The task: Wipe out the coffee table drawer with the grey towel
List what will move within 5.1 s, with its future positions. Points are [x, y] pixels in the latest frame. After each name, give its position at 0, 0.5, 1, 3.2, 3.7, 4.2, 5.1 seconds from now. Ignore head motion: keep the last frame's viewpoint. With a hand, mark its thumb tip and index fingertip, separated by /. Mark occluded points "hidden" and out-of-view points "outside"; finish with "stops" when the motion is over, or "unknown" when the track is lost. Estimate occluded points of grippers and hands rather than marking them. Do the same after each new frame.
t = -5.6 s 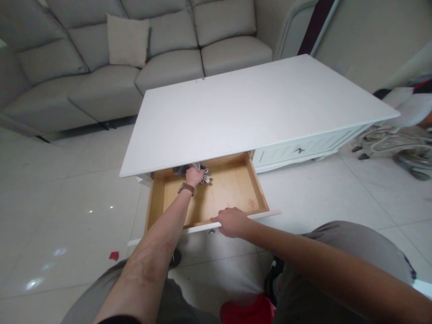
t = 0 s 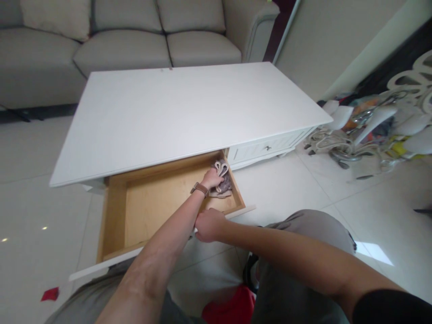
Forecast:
grey towel: [221, 180] [213, 182] [216, 178] [240, 193] [177, 186] [182, 180] [175, 182]
left hand: [223, 182]/[223, 178] [211, 173]/[210, 174] [220, 173]/[220, 173] [237, 199]/[235, 202] [184, 195]/[187, 184] [201, 191]/[195, 173] [188, 193]/[187, 174]

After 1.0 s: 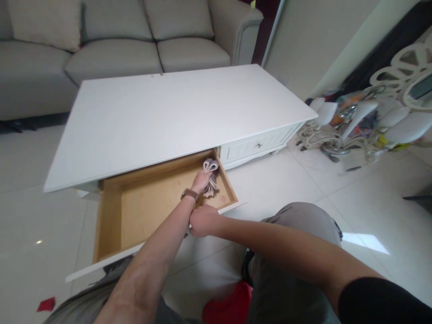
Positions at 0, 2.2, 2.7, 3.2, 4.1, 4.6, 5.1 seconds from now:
grey towel: [210, 176] [233, 189] [172, 186] [178, 181] [171, 183] [141, 192] [157, 186]
left hand: [213, 171]/[214, 172] [230, 195]/[229, 198] [179, 195]/[182, 184] [197, 191]/[190, 173] [184, 193]/[182, 175] [156, 201]/[144, 185] [178, 190]/[165, 179]

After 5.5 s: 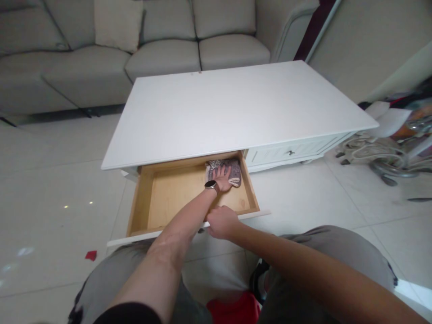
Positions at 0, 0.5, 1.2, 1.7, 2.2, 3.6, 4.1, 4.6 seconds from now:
grey towel: [224, 173] [228, 177] [193, 193] [165, 207] [168, 204] [171, 201] [174, 199] hidden
left hand: [233, 184]/[228, 167] [236, 188]/[237, 178] unknown

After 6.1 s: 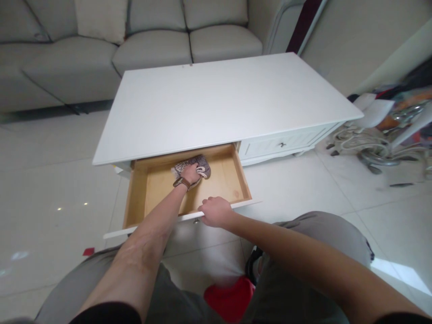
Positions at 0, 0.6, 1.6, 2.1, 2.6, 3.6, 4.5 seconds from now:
grey towel: [192, 170] [201, 166] stops
left hand: [202, 176]/[200, 170] [210, 173]/[207, 166] [212, 176]/[208, 164] stops

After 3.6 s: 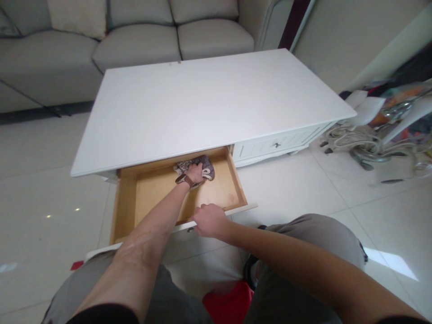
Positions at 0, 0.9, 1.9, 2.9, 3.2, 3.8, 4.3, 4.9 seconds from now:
grey towel: [196, 170] [196, 171] [196, 170] [196, 170] [200, 169] [218, 181] [215, 189] [153, 183]
left hand: [207, 180]/[202, 168] [208, 181]/[202, 168] [207, 181]/[202, 168] [208, 181]/[202, 168] [212, 179]/[208, 167] [226, 190]/[224, 183] [217, 199]/[215, 194] [161, 192]/[158, 189]

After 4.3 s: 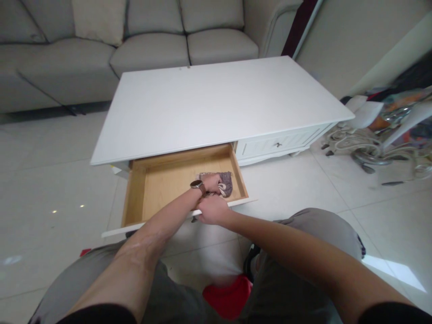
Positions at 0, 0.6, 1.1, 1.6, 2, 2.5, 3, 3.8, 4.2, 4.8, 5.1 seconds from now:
grey towel: [218, 184] [160, 177] [163, 175] stops
left hand: [219, 193]/[218, 188] [167, 185]/[165, 182] [169, 182]/[169, 178] stops

